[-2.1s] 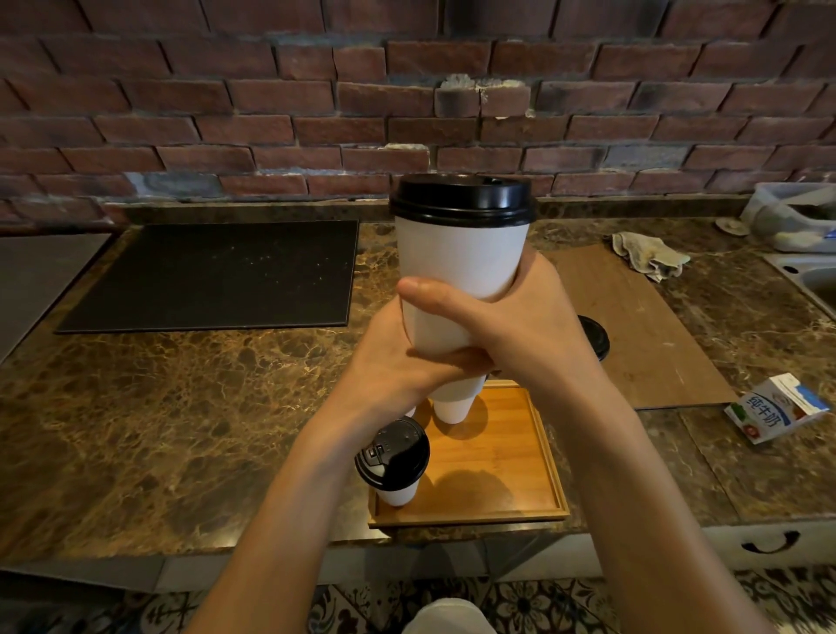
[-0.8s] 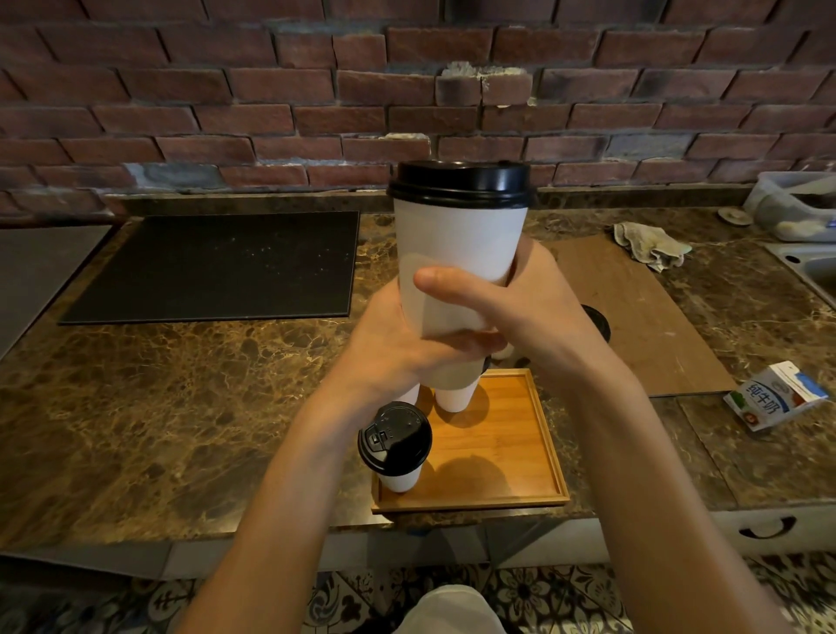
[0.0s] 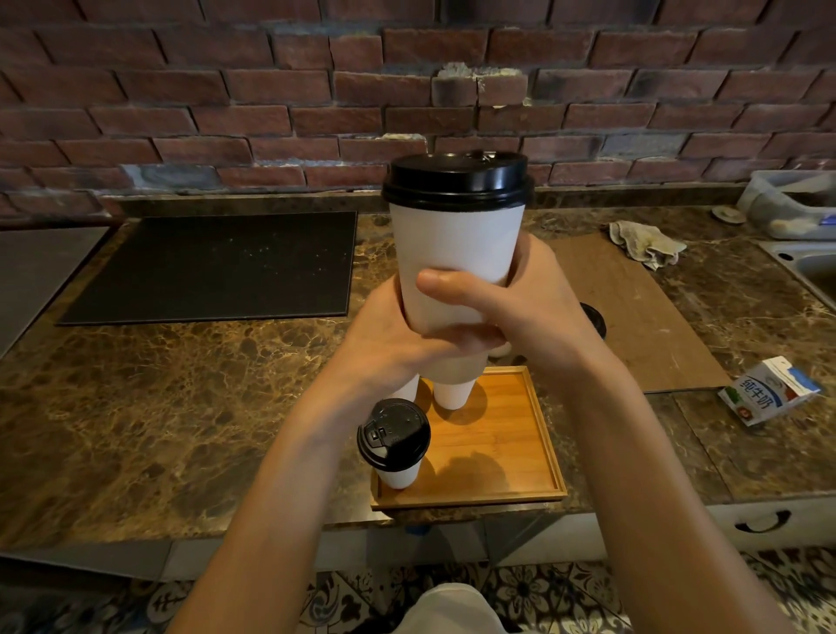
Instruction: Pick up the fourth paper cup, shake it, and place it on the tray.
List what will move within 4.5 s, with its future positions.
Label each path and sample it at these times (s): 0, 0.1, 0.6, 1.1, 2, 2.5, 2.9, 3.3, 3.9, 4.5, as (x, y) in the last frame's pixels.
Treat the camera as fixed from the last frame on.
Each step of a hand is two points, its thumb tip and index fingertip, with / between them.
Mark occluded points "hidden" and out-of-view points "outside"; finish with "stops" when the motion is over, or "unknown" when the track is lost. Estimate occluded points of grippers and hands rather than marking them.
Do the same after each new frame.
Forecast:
white paper cup with black lid: (456, 265) (457, 268) (454, 274) (453, 266) (478, 282) (466, 270) (463, 268) (463, 271) (466, 283) (469, 270)
left hand: (488, 342)/(466, 273) (491, 348)/(473, 276) (490, 341)/(474, 280) (481, 330)/(449, 267) (509, 351)/(492, 288) (503, 335)/(469, 271) (489, 340)/(456, 270) (497, 339)/(472, 273) (506, 348)/(482, 286) (506, 330)/(463, 262)
right hand: (424, 283)/(433, 227) (424, 292)/(428, 229) (431, 290)/(428, 238) (401, 275)/(451, 219) (459, 280)/(452, 245) (428, 271)/(455, 229) (419, 272)/(464, 227) (427, 279)/(455, 227) (445, 286)/(443, 248) (418, 269)/(481, 215)

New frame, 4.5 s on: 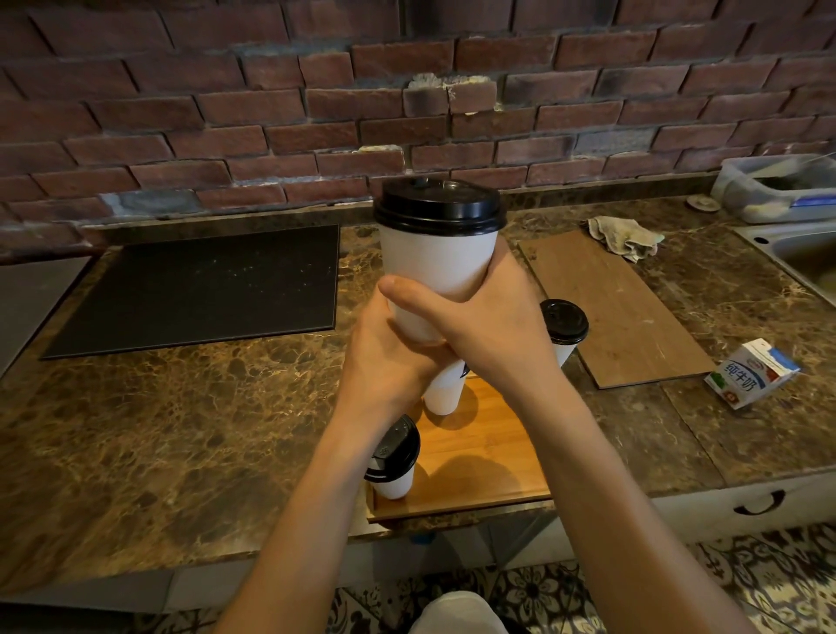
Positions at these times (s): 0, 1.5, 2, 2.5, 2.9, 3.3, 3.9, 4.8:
white paper cup with black lid: (438, 277) (450, 275) (456, 275) (461, 285) (453, 291) (443, 278) (445, 271) (444, 283)
left hand: (477, 334)/(434, 270) (500, 340)/(450, 255) (496, 337)/(453, 262) (502, 371)/(475, 290) (490, 361)/(469, 291) (483, 347)/(448, 277) (485, 351)/(452, 272) (475, 357)/(449, 285)
right hand: (384, 280)/(446, 223) (407, 285)/(446, 215) (402, 282)/(461, 216) (430, 302)/(441, 234) (425, 305)/(432, 242) (393, 293)/(441, 226) (404, 290)/(432, 221) (409, 304)/(423, 243)

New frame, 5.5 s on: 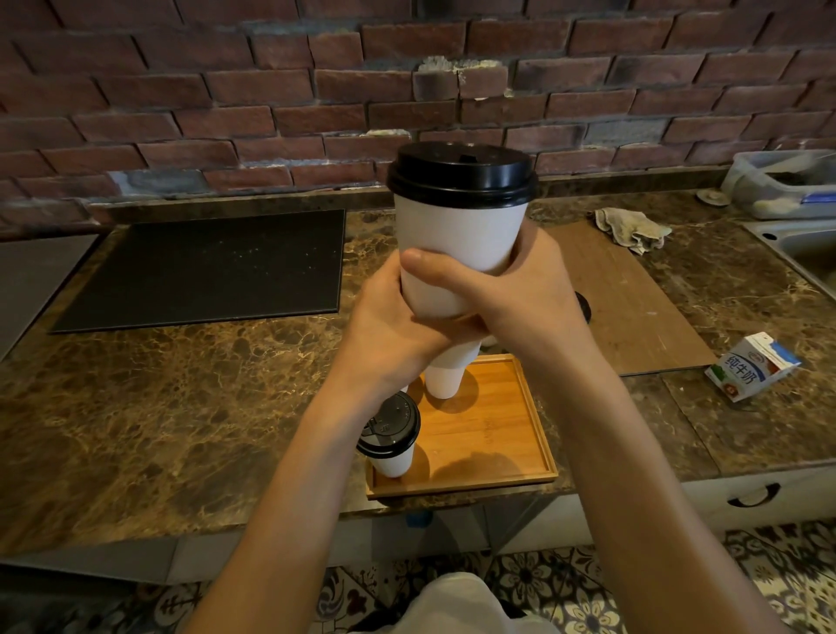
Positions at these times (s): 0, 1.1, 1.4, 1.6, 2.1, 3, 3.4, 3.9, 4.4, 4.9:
white paper cup with black lid: (457, 251) (452, 257) (451, 264) (459, 255) (460, 277) (441, 253) (447, 250) (453, 269) (448, 256) (460, 253)
left hand: (487, 322)/(451, 245) (488, 325)/(456, 254) (482, 333)/(459, 263) (486, 335)/(462, 259) (485, 349)/(475, 276) (469, 323)/(448, 258) (472, 331)/(454, 255) (484, 342)/(468, 268) (473, 319)/(458, 261) (487, 334)/(464, 260)
right hand: (411, 259)/(451, 207) (404, 274)/(454, 210) (399, 274)/(458, 210) (419, 273)/(451, 206) (432, 299)/(434, 229) (387, 264)/(450, 201) (412, 277)/(438, 205) (434, 284)/(431, 224) (394, 285)/(455, 205) (417, 274)/(449, 213)

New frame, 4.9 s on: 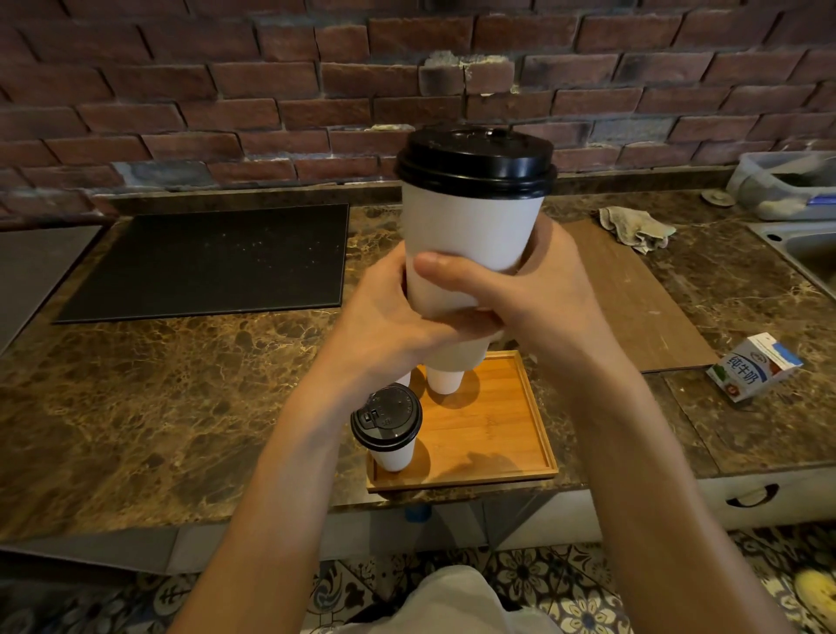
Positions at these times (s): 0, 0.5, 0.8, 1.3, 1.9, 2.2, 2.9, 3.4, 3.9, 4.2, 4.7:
white paper cup with black lid: (466, 246) (464, 269) (458, 256) (450, 252) (456, 256) (452, 265) (448, 259) (469, 246) (470, 255) (464, 246) (453, 245)
left hand: (492, 327)/(470, 253) (499, 342)/(489, 264) (486, 336)/(476, 264) (475, 320)/(461, 256) (487, 332)/(469, 259) (484, 340)/(474, 266) (470, 323)/(456, 266) (496, 319)/(478, 252) (498, 323)/(473, 254) (495, 313)/(465, 241) (480, 313)/(439, 238)
right hand: (424, 265)/(456, 206) (435, 289)/(437, 230) (414, 277)/(446, 207) (396, 270)/(464, 202) (431, 285)/(442, 219) (424, 294)/(435, 222) (396, 272)/(460, 207) (440, 254)/(453, 212) (444, 263)/(445, 215) (426, 254)/(457, 195) (409, 256)/(459, 199)

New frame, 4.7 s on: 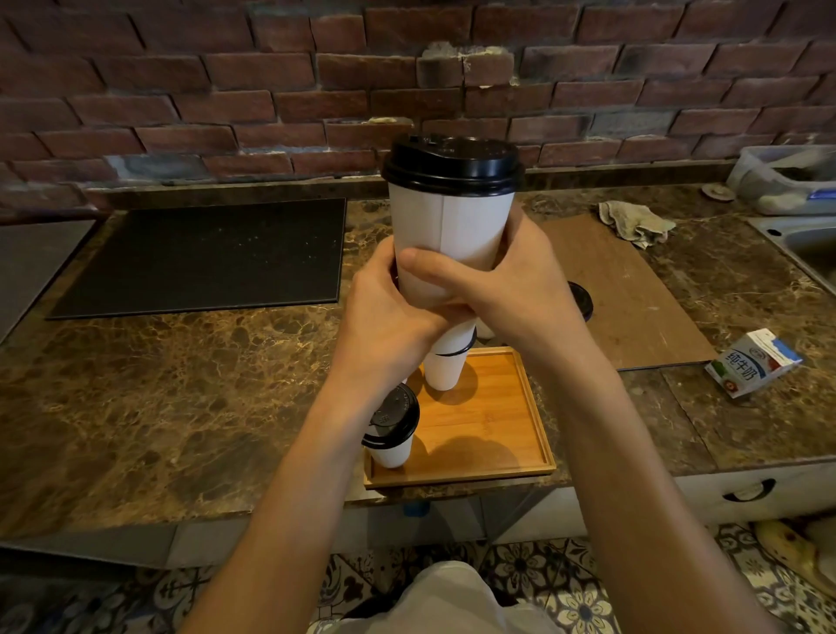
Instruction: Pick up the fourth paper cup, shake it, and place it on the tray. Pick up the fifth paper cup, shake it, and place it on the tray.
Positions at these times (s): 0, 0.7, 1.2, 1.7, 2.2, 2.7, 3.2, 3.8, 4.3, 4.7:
white paper cup with black lid: (449, 241) (494, 218) (506, 318) (492, 392) (474, 406) (459, 414) stops
white paper cup with black lid: hidden hidden hidden (487, 288) (487, 288) (487, 288) (487, 288) (488, 285) (489, 262) (497, 205)
left hand: (477, 311)/(435, 234) (415, 291)/(377, 223) (338, 385)/(320, 357) (355, 432)/(334, 393) (359, 431)/(334, 394) (359, 433)/(335, 396) (360, 441)/(335, 397) (359, 448)/(335, 396) (363, 437)/(337, 394) (346, 426)/(332, 393)
right hand: (405, 253)/(456, 194) (454, 262)/(509, 175) (473, 356)/(507, 294) (465, 416)/(494, 366) (442, 429)/(475, 379) (435, 451)/(459, 381) (475, 331)/(519, 312) (468, 313)/(510, 299) (468, 292)/(509, 270) (468, 252)/(522, 204)

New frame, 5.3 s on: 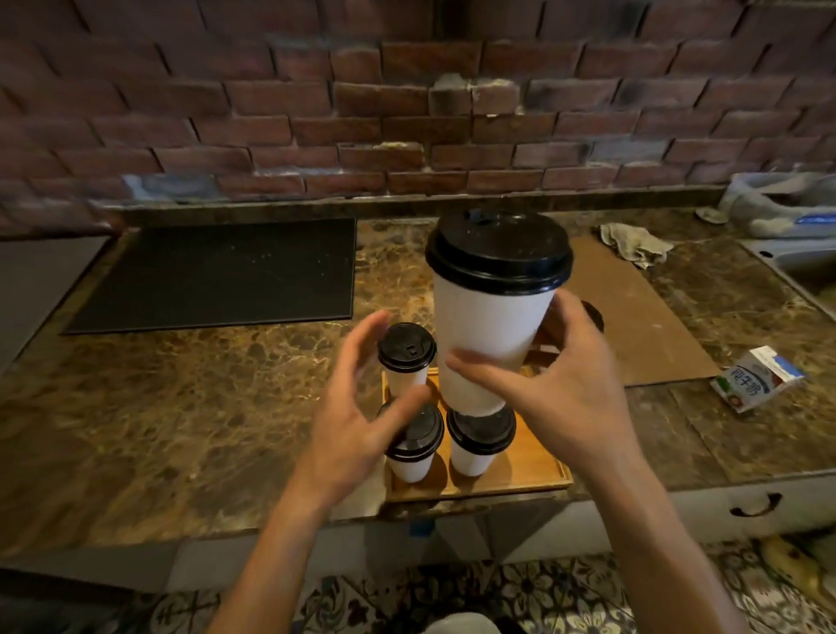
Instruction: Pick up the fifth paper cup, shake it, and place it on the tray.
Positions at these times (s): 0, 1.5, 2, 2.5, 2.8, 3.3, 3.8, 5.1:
white paper cup with black lid: (490, 310) (508, 319) (531, 289) (525, 292) (509, 291) (506, 259) (505, 268) (517, 271)
left hand: (430, 391)/(390, 311) (546, 367)/(488, 277) (539, 377)/(507, 282) (509, 374)/(518, 286) (497, 362)/(498, 287) (537, 336)/(494, 267) (527, 338)/(499, 268) (522, 336)/(477, 258)
right hand: (452, 361)/(512, 275) (447, 229)/(443, 221) (446, 223)/(446, 204) (444, 246)/(424, 215) (425, 242)/(415, 210) (420, 186)/(434, 153) (421, 176)/(415, 168) (459, 298)/(503, 232)

